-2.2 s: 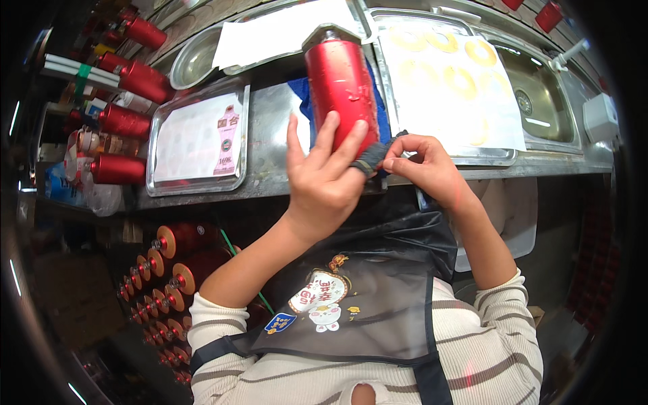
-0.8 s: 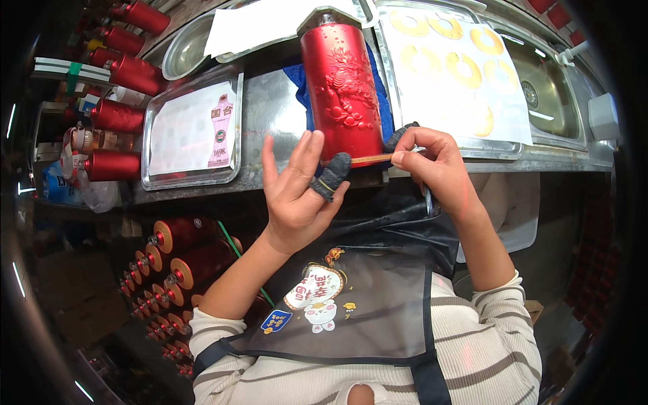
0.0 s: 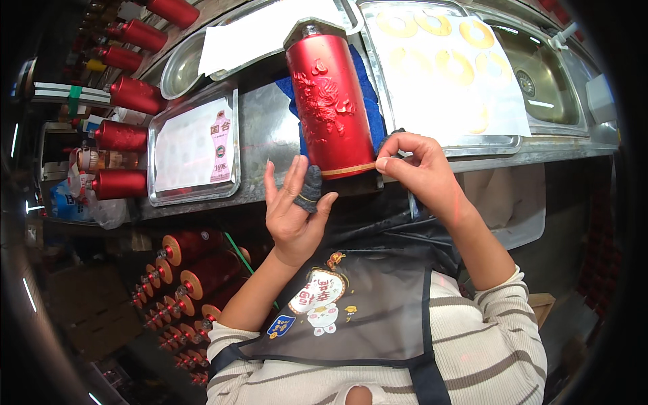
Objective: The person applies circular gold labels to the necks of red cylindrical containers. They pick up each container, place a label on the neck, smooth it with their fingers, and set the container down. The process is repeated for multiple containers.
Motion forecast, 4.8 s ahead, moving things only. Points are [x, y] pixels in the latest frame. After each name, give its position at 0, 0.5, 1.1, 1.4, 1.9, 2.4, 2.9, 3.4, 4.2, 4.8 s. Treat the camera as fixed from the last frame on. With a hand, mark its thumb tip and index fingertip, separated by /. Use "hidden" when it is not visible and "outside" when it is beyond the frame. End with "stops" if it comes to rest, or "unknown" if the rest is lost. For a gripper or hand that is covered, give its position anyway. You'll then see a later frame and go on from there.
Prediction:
red bottle with printed gold label: [329, 103] [330, 95] [329, 104] [330, 103] [325, 99] [320, 82] [329, 105] [338, 105] outside outside
dark blue scraper: [413, 206] hidden hidden hidden [380, 218] hidden hidden hidden hidden hidden
left hand: [330, 195]/[317, 176] [361, 179]/[362, 165] [330, 199]/[317, 177] [330, 195]/[321, 177] [345, 191]/[350, 170] [354, 166]/[350, 128] [337, 171]/[298, 132] [306, 35]/[294, 45] outside outside
right hand: [379, 162]/[382, 167] [387, 162]/[389, 164] [351, 176]/[376, 148] [342, 169]/[374, 144] [370, 165]/[372, 147] [370, 199]/[360, 189] [382, 195]/[378, 179] [361, 168]/[370, 98] [276, 227]/[176, 237] [254, 208]/[199, 211]

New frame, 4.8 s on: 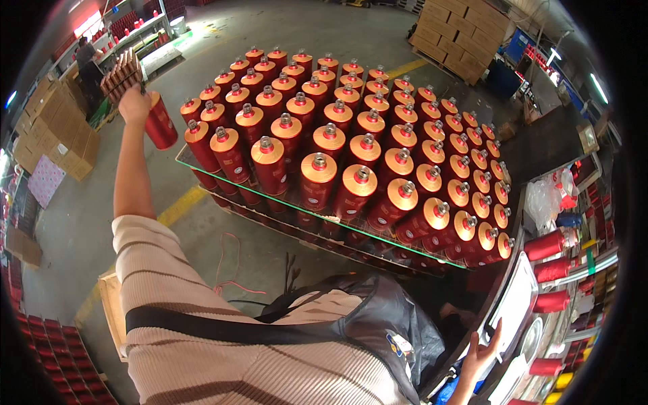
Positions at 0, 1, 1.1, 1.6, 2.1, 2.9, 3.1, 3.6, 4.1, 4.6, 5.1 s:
plain red bottle: [572, 314] [572, 314] [572, 314] outside outside [529, 225] [527, 223] [525, 229] [528, 225] [531, 227] [549, 259]
plain red bottle: [562, 346] [562, 346] [562, 346] outside hidden outside [503, 391] [506, 372] [501, 366] stops
left hand: [148, 92]/[141, 92] [414, 64]/[416, 52] [521, 176]/[531, 170] unknown
right hand: [477, 337]/[503, 319] [482, 398]/[495, 399] outside unknown

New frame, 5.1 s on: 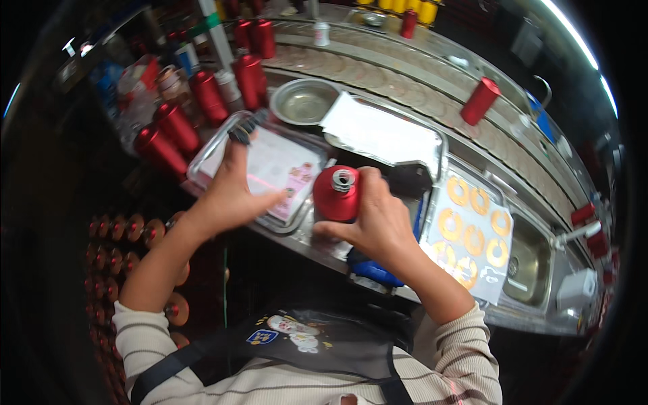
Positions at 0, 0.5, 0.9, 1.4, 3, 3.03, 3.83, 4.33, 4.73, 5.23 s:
plain red bottle: [480, 101] [491, 109] [525, 133] [494, 97] [240, 87] [250, 83] hidden hidden hidden hidden
gold ring label: [497, 252] [497, 252] [497, 252] [497, 252] hidden hidden [495, 248] [510, 244] [453, 238] [361, 259]
dark blue scraper: hidden hidden hidden hidden hidden hidden [497, 281] [505, 282] [471, 286] [389, 310]
left hand: [275, 191]/[251, 119] [341, 229]/[332, 170] [327, 176]/[308, 141] [241, 99]/[229, 85] [231, 30]/[223, 29] [240, 35]/[235, 31] [268, 73]/[280, 58] [338, 243]/[310, 162] [342, 238]/[328, 161] [340, 238]/[351, 233]
right hand: [323, 230]/[358, 176] [506, 106]/[521, 90] [530, 112]/[534, 116] [526, 73]/[526, 80] [239, 52]/[251, 48] [244, 47]/[256, 44] [500, 257]/[509, 256] [518, 250]/[520, 251] [470, 243]/[469, 233] [388, 278]/[394, 243]

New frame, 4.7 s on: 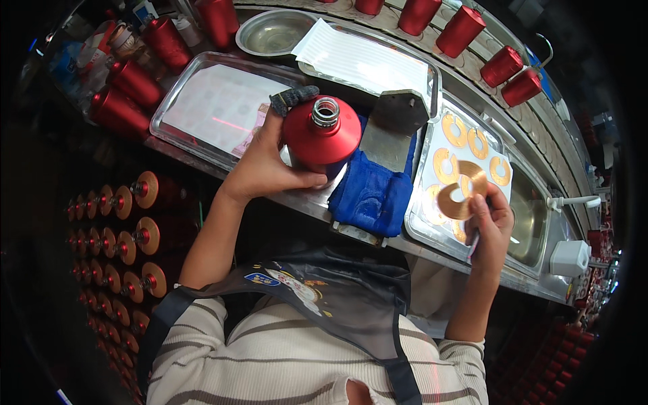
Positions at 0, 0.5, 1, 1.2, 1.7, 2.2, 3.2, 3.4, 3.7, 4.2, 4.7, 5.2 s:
plain red bottle: [321, 137] [307, 133] [307, 133] [307, 133] [314, 131] [318, 132] [296, 143] [288, 141] [293, 136] [330, 132] stops
gold ring label: [462, 189] [338, 216] [326, 121] [319, 118] [322, 121] [324, 121] [536, 208] [510, 216] [519, 220] [477, 199] [348, 171] [325, 121]
dark blue scraper: [473, 246] [382, 280] [394, 174] [395, 172] hidden hidden [513, 231] [494, 232] [502, 230] [443, 249] [417, 222] [390, 194]
left hand: [325, 181]/[305, 91] [319, 183]/[334, 176] [308, 148]/[287, 119] [289, 131]/[261, 103] [314, 145]/[293, 97] [305, 132]/[294, 99] [282, 159]/[262, 113] [275, 157]/[259, 115] [283, 151]/[265, 109] [381, 198]/[409, 202] [315, 173]/[299, 153] [311, 144]/[291, 101]
right hand: [474, 196]/[473, 184] [382, 238]/[389, 191] [361, 111]/[376, 61] [374, 118]/[373, 83] [349, 140]/[372, 84] [350, 137]/[369, 86] [526, 205]/[526, 206] [503, 219]/[506, 222] [515, 211]/[515, 213] [466, 182]/[458, 167] [392, 172]/[404, 139] [378, 134]/[394, 92]

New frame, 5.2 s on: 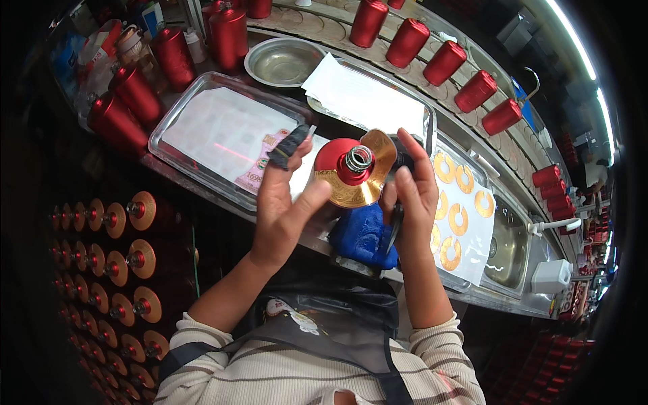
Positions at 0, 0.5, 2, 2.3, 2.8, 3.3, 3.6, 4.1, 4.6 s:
plain red bottle: [342, 170] [342, 171] [340, 171] [343, 171] [339, 172] [340, 172] [335, 167] [342, 168] [352, 182]
gold ring label: [360, 174] [357, 170] [356, 169] [359, 169] [356, 169] [356, 168] [351, 163] [350, 165] [355, 176]
dark blue scraper: [393, 231] hidden hidden [379, 232] [378, 229] [376, 226] [376, 224] hidden hidden
left hand: [327, 185]/[308, 141] [340, 189]/[327, 140] [337, 187]/[328, 142] [340, 186]/[328, 141] [337, 190]/[320, 145] [330, 193]/[320, 167] [349, 219]/[336, 205] [359, 201]/[326, 164] [358, 217]/[338, 147]
right hand: [387, 177]/[400, 137] [371, 184]/[391, 137] [365, 178]/[387, 129] [366, 178]/[388, 130] [366, 183]/[384, 135] [362, 179]/[381, 132] [364, 172]/[376, 128] [368, 163]/[373, 121] [372, 165]/[383, 123]

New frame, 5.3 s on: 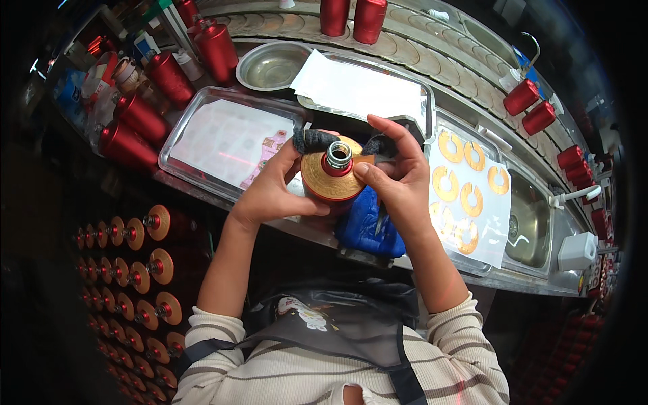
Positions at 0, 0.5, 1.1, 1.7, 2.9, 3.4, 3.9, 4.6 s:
plain red bottle: [332, 172] [331, 172] [330, 174] [330, 176] [337, 184] [341, 186] [348, 171] [348, 168]
gold ring label: [334, 170] [331, 170] [331, 170] [330, 172] [338, 181] [344, 181] [350, 163] [354, 164]
dark blue scraper: hidden [376, 215] hidden hidden [383, 181] [386, 199] [350, 190] [369, 192]
left hand: [334, 215]/[331, 134] [328, 181]/[331, 139] [334, 183]/[329, 140] [331, 182]/[328, 142] [341, 208]/[335, 151] [349, 223]/[340, 152] [367, 195]/[332, 146] [362, 210]/[331, 140]
right hand: [359, 167]/[370, 121] [353, 162]/[350, 138] [351, 168]/[352, 143] [350, 178]/[352, 147] [381, 165]/[389, 152] [383, 203]/[379, 191] [363, 202]/[348, 196] [362, 199]/[363, 189]

